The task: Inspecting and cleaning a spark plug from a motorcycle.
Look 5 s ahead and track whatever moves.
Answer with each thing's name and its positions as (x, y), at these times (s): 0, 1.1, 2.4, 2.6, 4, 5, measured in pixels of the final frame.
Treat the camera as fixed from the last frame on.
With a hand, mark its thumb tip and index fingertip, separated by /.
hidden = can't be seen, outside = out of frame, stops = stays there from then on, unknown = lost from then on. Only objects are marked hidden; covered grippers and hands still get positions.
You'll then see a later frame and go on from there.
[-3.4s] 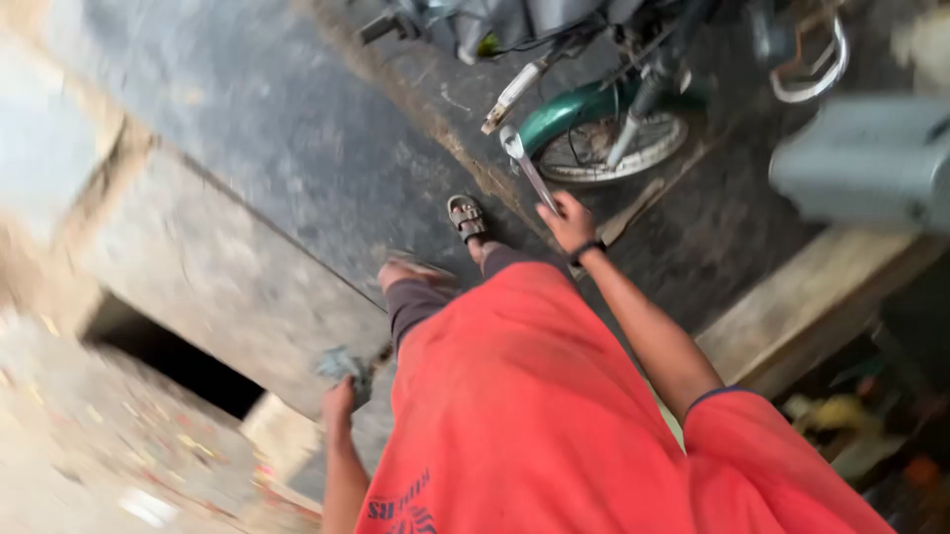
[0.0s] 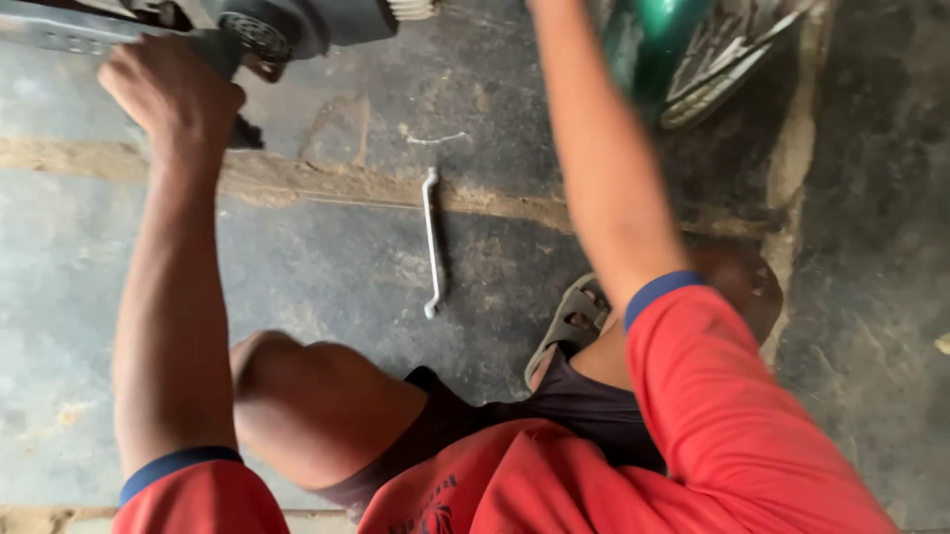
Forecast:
silver ring spanner: (432, 242) (463, 81) (474, 70) (482, 70) (490, 36) (482, 60)
left hand: (217, 97)/(184, 94) (250, 97)/(171, 63) (252, 94)/(174, 69) (237, 97)/(190, 82) (225, 96)/(201, 99) (231, 85)/(194, 75)

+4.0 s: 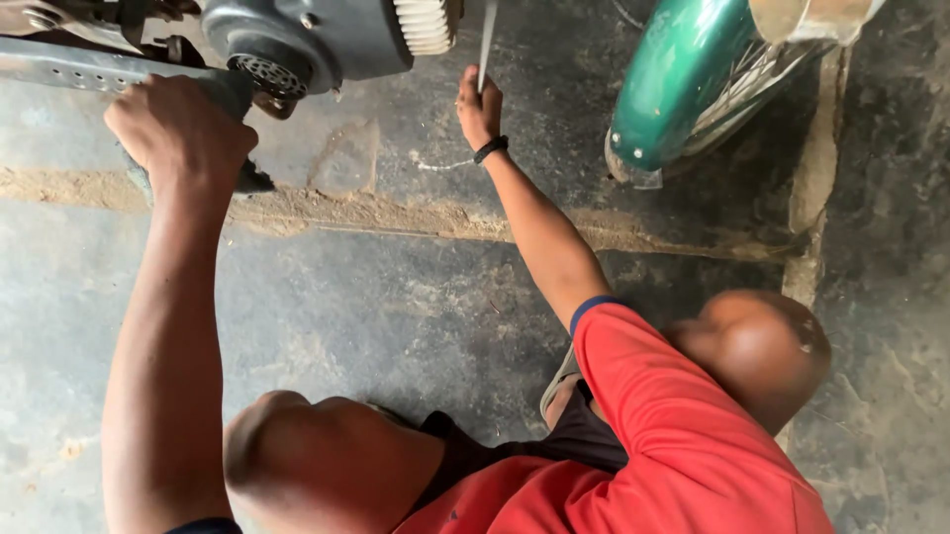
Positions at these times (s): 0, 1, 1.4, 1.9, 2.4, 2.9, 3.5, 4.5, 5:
silver ring spanner: (484, 67) (475, 99) (472, 103) (473, 107) (473, 99) (515, 51) (482, 87) (488, 96) (490, 97)
left hand: (218, 133)/(195, 137) (224, 120)/(187, 113) (217, 122)/(187, 113) (217, 127)/(193, 120) (226, 133)/(195, 124) (233, 119)/(205, 121) (225, 125)/(197, 117) (218, 135)/(198, 131) (227, 130)/(203, 133)
right hand: (468, 68)/(462, 92) (453, 98)/(483, 54) (465, 114)/(486, 57) (456, 85)/(483, 30) (463, 34)/(484, 9) (521, 21)/(503, 22) (463, 6)/(459, 21) (465, 11)/(466, 37) (470, 4)/(460, 10)

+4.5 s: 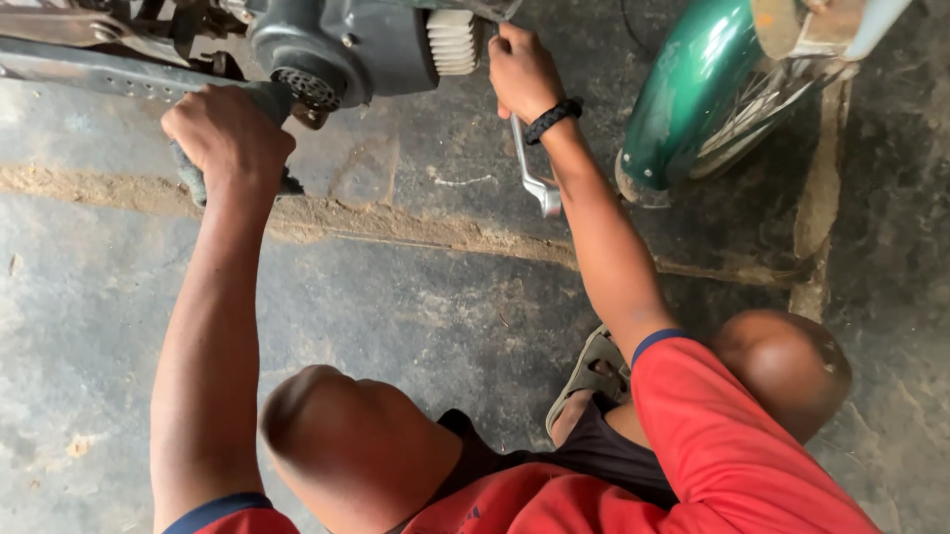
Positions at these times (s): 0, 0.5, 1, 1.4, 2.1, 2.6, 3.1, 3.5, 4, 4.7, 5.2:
silver ring spanner: (514, 113) (513, 114) (505, 116) (508, 118) (514, 120) (514, 87) (513, 97) (506, 68) (514, 122) (514, 175) (514, 175)
grey cloth rag: (267, 116) (268, 112) (272, 103) (273, 96) (276, 92) (275, 93) (270, 90) (265, 90) (262, 91) (252, 63) (256, 55)
left hand: (255, 143)/(237, 139) (263, 139)/(241, 140) (269, 133)/(241, 129) (268, 121)/(236, 114) (268, 112)/(243, 106) (273, 113)/(244, 106) (270, 110)/(236, 109) (273, 115)/(235, 111) (257, 91)/(224, 89) (256, 57)/(228, 39) (255, 52)/(224, 37)
right hand: (493, 36)/(492, 59) (497, 30)/(487, 36) (498, 41)/(502, 2) (492, 11)/(500, 6) (507, 28)/(506, 75) (485, 6)/(491, 46) (482, 32)/(493, 63) (486, 35)/(491, 36) (523, 69)/(514, 97) outside outside

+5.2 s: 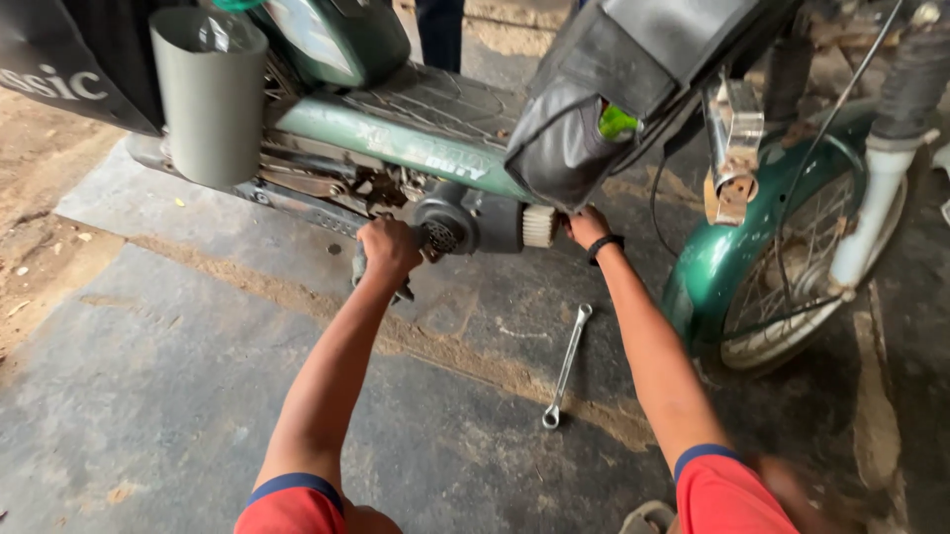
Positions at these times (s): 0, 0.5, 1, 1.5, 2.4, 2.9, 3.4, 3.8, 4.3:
grey cloth rag: (410, 255) (398, 271) (392, 272) (386, 277) (390, 275) stops
left hand: (410, 254)/(395, 242) (399, 275)/(384, 266) (390, 285)/(370, 276) (386, 288)/(365, 279) (386, 287)/(368, 280) (385, 285)/(368, 278) stops
right hand: (565, 205)/(565, 217) (582, 212)/(572, 239) (561, 226)/(558, 233) (564, 224)/(559, 236) (564, 227)/(560, 234) (563, 224)/(567, 217) stops

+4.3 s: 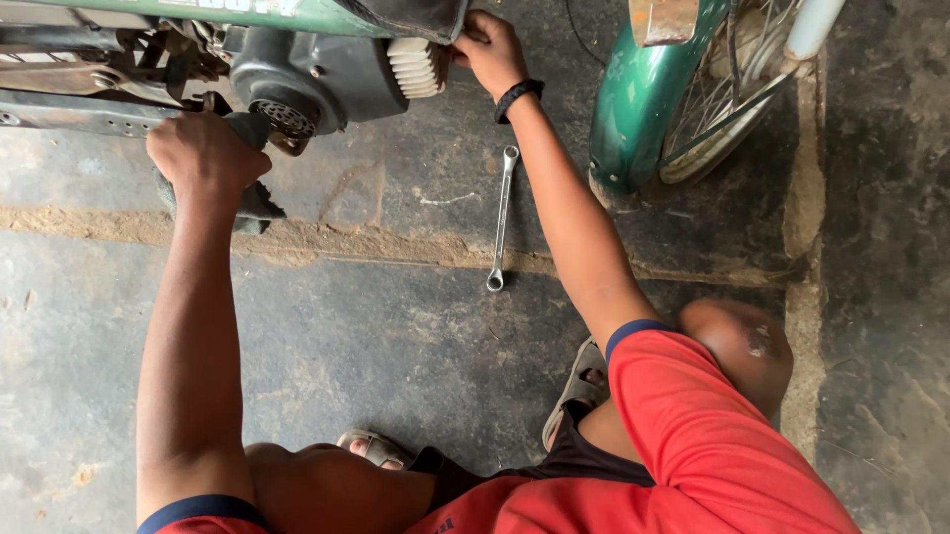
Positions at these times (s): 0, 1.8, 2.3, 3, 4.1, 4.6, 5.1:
grey cloth rag: (249, 150) hidden (372, 264) (395, 325) (350, 278) (377, 229) (355, 224)
spark plug: hidden (462, 47) (393, 207) (413, 316) (301, 221) (319, 201) (338, 181)
right hand: (453, 24)/(449, 21) (465, 34)/(457, 40) (390, 234)/(387, 176) (447, 399)/(376, 256) (360, 418)/(339, 271) unknown

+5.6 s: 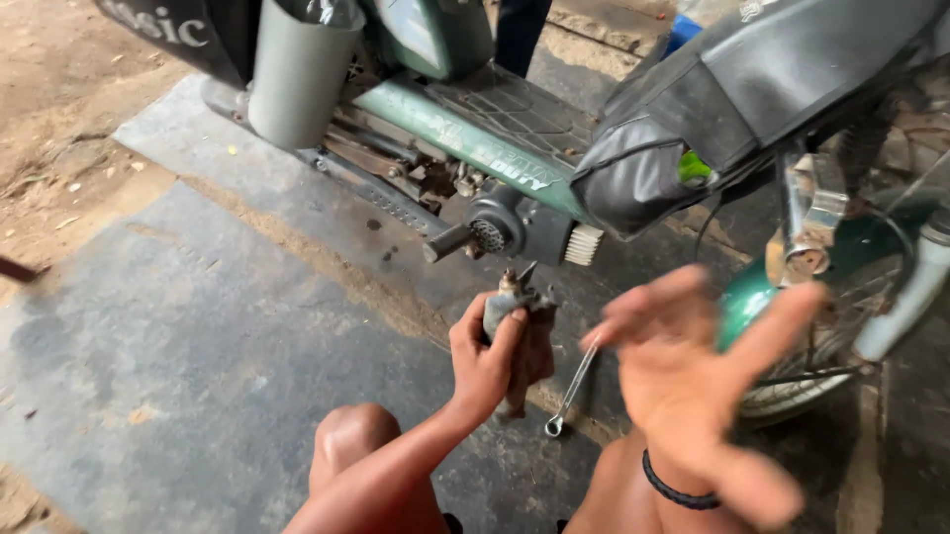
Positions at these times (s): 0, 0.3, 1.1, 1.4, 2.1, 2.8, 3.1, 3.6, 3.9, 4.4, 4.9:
grey cloth rag: (520, 334) (517, 320) (522, 310) (529, 335) (514, 298) (539, 310) (523, 323) (525, 330) (537, 333) (542, 335) (535, 322)
spark plug: (509, 285) (520, 289) (519, 289) (525, 281) (507, 278) (528, 299) (533, 297) (540, 307) (549, 316) (550, 316) (543, 297)
left hand: (521, 315)/(519, 304) (527, 320)/(524, 304) (530, 308)/(525, 296) (534, 309)/(535, 304) (524, 295)/(517, 279) (542, 317)/(537, 301) (534, 323)/(515, 314) (545, 329)/(521, 318) (551, 339)/(536, 311) (555, 346)/(546, 314) (550, 328)/(539, 301)
right hand: (731, 468)/(702, 313) (538, 333)/(583, 270) (673, 378)/(496, 355) (597, 307)/(585, 246) (536, 296)/(534, 277) (555, 312)/(562, 288) (550, 316)/(545, 294) (556, 326)/(557, 308) (561, 341)/(569, 323) (558, 346)/(571, 331) (568, 327)/(579, 306)

